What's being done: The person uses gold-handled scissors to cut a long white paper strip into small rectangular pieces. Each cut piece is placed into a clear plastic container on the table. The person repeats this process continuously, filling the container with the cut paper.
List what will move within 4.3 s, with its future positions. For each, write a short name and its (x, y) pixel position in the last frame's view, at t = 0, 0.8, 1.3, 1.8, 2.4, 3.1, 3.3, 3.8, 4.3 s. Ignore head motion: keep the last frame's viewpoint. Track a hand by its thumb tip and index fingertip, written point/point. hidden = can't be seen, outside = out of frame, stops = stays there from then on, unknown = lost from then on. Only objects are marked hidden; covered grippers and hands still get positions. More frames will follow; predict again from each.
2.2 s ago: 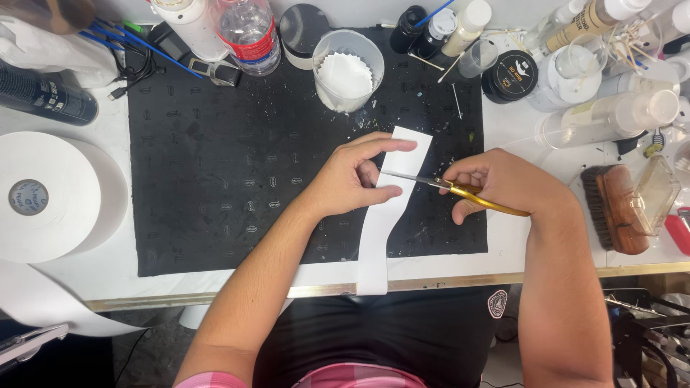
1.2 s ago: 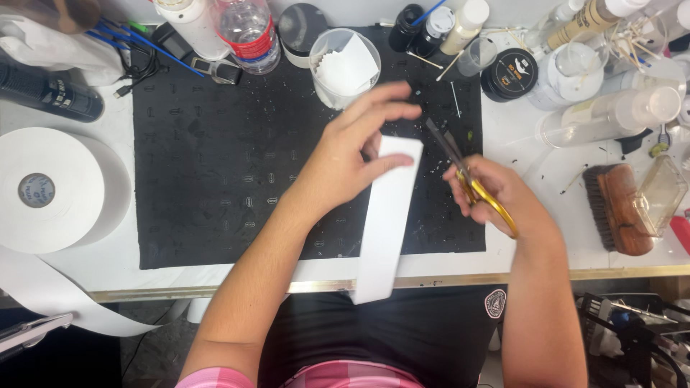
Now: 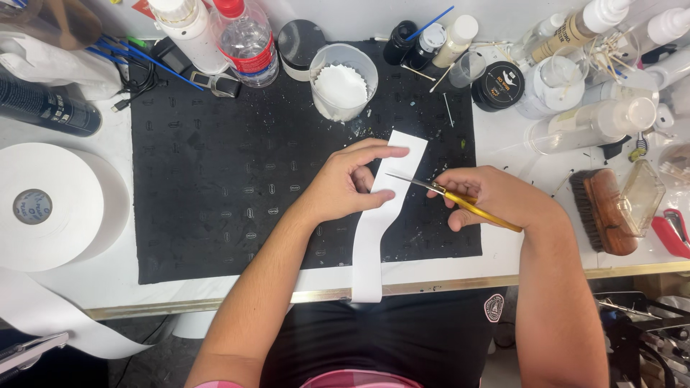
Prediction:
gold-handled scissors: (447, 194) (440, 207) (464, 201) (469, 197) (420, 175) (424, 168) (423, 181) (427, 213) (401, 200)
long white paper strip: (375, 218) (369, 207) (352, 211) (368, 212) (375, 232) (369, 230) (350, 231) (334, 228) (340, 229)
small white paper piece: hidden (340, 82) (357, 63) hidden hidden hidden hidden hidden hidden
left hand: (388, 200)/(404, 154) (357, 141)/(340, 79) (357, 139)/(358, 87) (366, 139)/(370, 93) (388, 200)/(368, 135) (374, 207)/(373, 187) (356, 203)/(361, 167) (351, 210)/(359, 157) (355, 210)/(365, 156)
right hand: (445, 232)/(439, 203) (436, 233)/(428, 215) (472, 229)/(441, 201) (468, 214)/(446, 193) (398, 199)/(399, 174) (392, 185)/(401, 165) (404, 195)/(404, 172) (426, 255)/(416, 218) (401, 238)/(400, 210)

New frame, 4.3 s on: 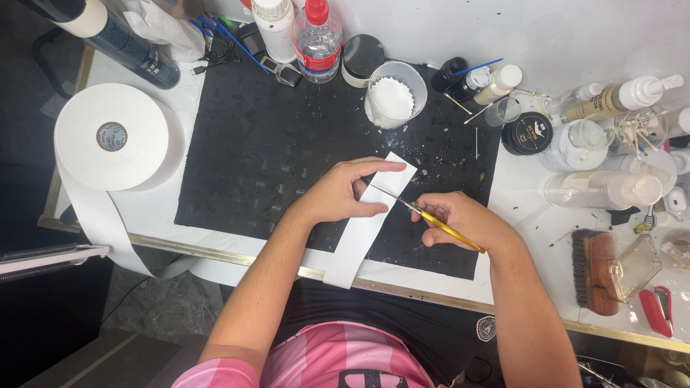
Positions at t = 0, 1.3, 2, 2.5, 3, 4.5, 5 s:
gold-handled scissors: (424, 214) (457, 197) (457, 201) (436, 220) (440, 222) (458, 199) (443, 230)
long white paper strip: (364, 224) (392, 227) (380, 214) (379, 220) (371, 221) (389, 226) (379, 227)
left hand: (382, 212)/(404, 167) (416, 191)/(419, 145) (385, 190)/(397, 158) (390, 209)/(414, 169) (388, 183)/(408, 136) (393, 198)/(404, 184) (393, 208)/(415, 173)
right hand: (416, 248)/(420, 223) (429, 213)/(441, 194) (444, 228)/(438, 195) (427, 252)/(423, 224) (429, 243)/(429, 228) (435, 217)/(442, 192) (440, 262)/(431, 235)

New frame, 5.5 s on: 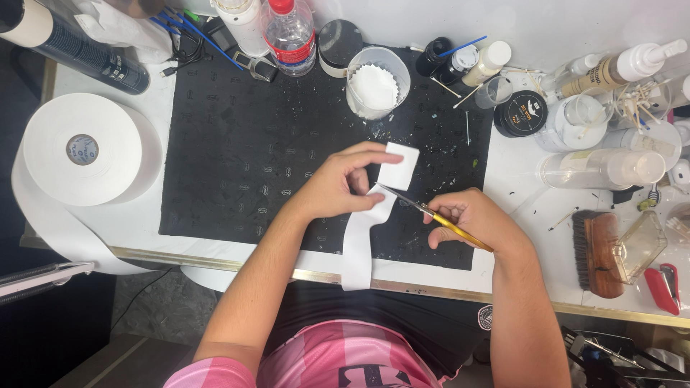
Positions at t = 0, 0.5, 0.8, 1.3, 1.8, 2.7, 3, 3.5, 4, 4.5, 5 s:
gold-handled scissors: (431, 214) (444, 204) (436, 201) (426, 196) (425, 197) (432, 200) (446, 194) (450, 175) (448, 175) (445, 224) (428, 215)
long white paper strip: (358, 235) (362, 224) (380, 239) (394, 245) (392, 247) (392, 228) (400, 227) (425, 258) (404, 253) (354, 238) (363, 240)
small white paper piece: (398, 166) (401, 99) (407, 139) (407, 147) (407, 147) (373, 86) (383, 91) hidden hidden hidden hidden
left hand: (379, 201)/(398, 163) (383, 144)/(407, 86) (381, 178)/(412, 125) (380, 185)/(411, 133) (380, 186)/(411, 134) (376, 132)/(380, 68) (379, 143)/(386, 80) (399, 188)/(384, 142) (393, 206)/(399, 192) (369, 212)/(383, 167) (380, 223)/(398, 176)
right hand: (429, 243)/(428, 224) (435, 230)/(431, 211) (429, 224)/(424, 208) (424, 210)/(417, 206) (423, 202)/(417, 207) (427, 218)/(421, 212) (433, 204)/(431, 204) (412, 187)/(429, 172) (414, 186)/(430, 176) (443, 240)/(428, 229) (423, 246)/(421, 226)

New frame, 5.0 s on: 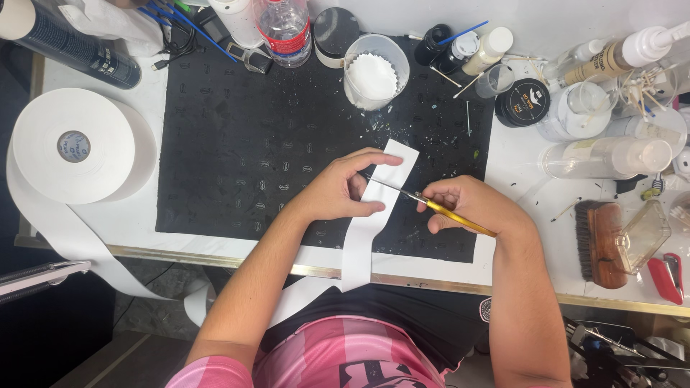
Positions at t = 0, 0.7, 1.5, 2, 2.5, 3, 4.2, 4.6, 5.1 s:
gold-handled scissors: (429, 203) (432, 204) (430, 201) (434, 198) (447, 200) (441, 171) (435, 201) (431, 199) (433, 193)
long white paper strip: (363, 228) (361, 224) (360, 225) (347, 215) (365, 219) (392, 229) (358, 221) (355, 223) (349, 220)
small white paper piece: hidden hidden hidden (384, 108) (379, 71) hidden hidden hidden hidden
left hand: (380, 211)/(399, 163) (378, 209)/(397, 158) (377, 209)/(399, 157) (375, 171)/(387, 104) (368, 132)/(380, 67) (408, 181)/(393, 138) (378, 200)/(401, 152) (377, 199)/(402, 151) (377, 184)/(398, 127)
right hand: (424, 234)/(422, 214) (436, 232)/(428, 220) (427, 233)/(433, 218) (435, 205)/(432, 211) (441, 226)/(432, 210) (408, 187)/(420, 175) (427, 238)/(422, 208) (421, 231)/(426, 209) (424, 223)/(433, 209)

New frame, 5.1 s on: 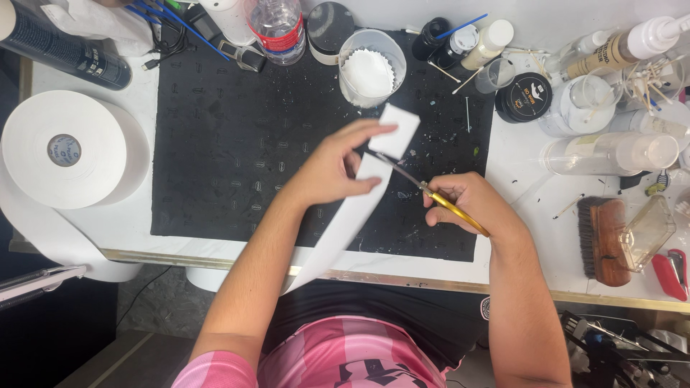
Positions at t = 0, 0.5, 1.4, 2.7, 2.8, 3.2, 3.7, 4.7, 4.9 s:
gold-handled scissors: (431, 193) (435, 197) (450, 160) (432, 194) (432, 195) (439, 194) (461, 187) (459, 191) (446, 207)
long white paper strip: (347, 221) (372, 220) (379, 225) (359, 220) (358, 220) (349, 209) (370, 208) (368, 212) (368, 224)
small white paper piece: (395, 130) (378, 64) hidden hidden hidden hidden hidden hidden hidden
small white paper piece: hidden hidden hidden hidden hidden (391, 77) (388, 63) hidden hidden
left hand: (375, 185)/(395, 127) (380, 128)/(374, 63) (390, 193)/(390, 175) (383, 194)/(399, 145) (382, 193)/(399, 143) (379, 150)/(385, 70) (387, 126)/(396, 60) (373, 182)/(382, 148) (376, 195)/(394, 153)
right hand: (423, 222)/(431, 208) (436, 218)/(430, 211) (415, 180)/(426, 156) (424, 222)/(427, 207) (422, 217)/(426, 208) (430, 221)/(432, 209) (448, 209)/(448, 196) (454, 227)/(440, 193) (443, 250)/(436, 206)

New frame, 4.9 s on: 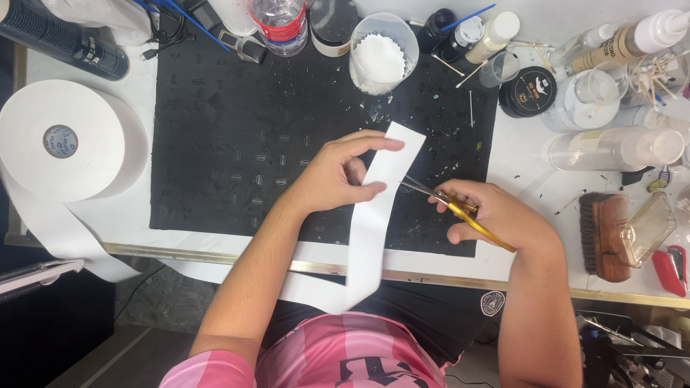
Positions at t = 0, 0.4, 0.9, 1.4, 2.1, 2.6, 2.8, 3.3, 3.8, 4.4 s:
gold-handled scissors: (448, 203) (434, 194) (440, 198) (461, 196) (448, 158) (460, 204) (446, 209) (436, 196) (439, 195) (472, 180)
long white paper strip: (370, 221) (362, 226) (353, 223) (381, 215) (364, 234) (359, 217) (360, 224) (364, 226) (362, 223) (360, 221)
small white paper piece: hidden hidden (393, 120) (379, 58) hidden hidden hidden hidden hidden hidden
small white paper piece: hidden hidden hidden hidden hidden hidden hidden hidden (395, 120) (385, 61)
left hand: (379, 191)/(397, 149) (384, 197)/(405, 153) (380, 176)/(395, 117) (381, 127)/(392, 65) (397, 185)/(381, 152) (381, 185)/(391, 144) (388, 194)/(404, 146) (388, 197)/(405, 149) (384, 174)/(395, 115) (385, 125)/(392, 68)
right hand: (445, 247)/(438, 202) (428, 230)/(430, 200) (430, 225)/(432, 207) (458, 216)/(448, 203) (416, 174)/(427, 156) (452, 238)/(443, 206) (439, 246)/(433, 211) (432, 231)/(428, 205) (433, 220)/(433, 206) (452, 197)/(453, 181)

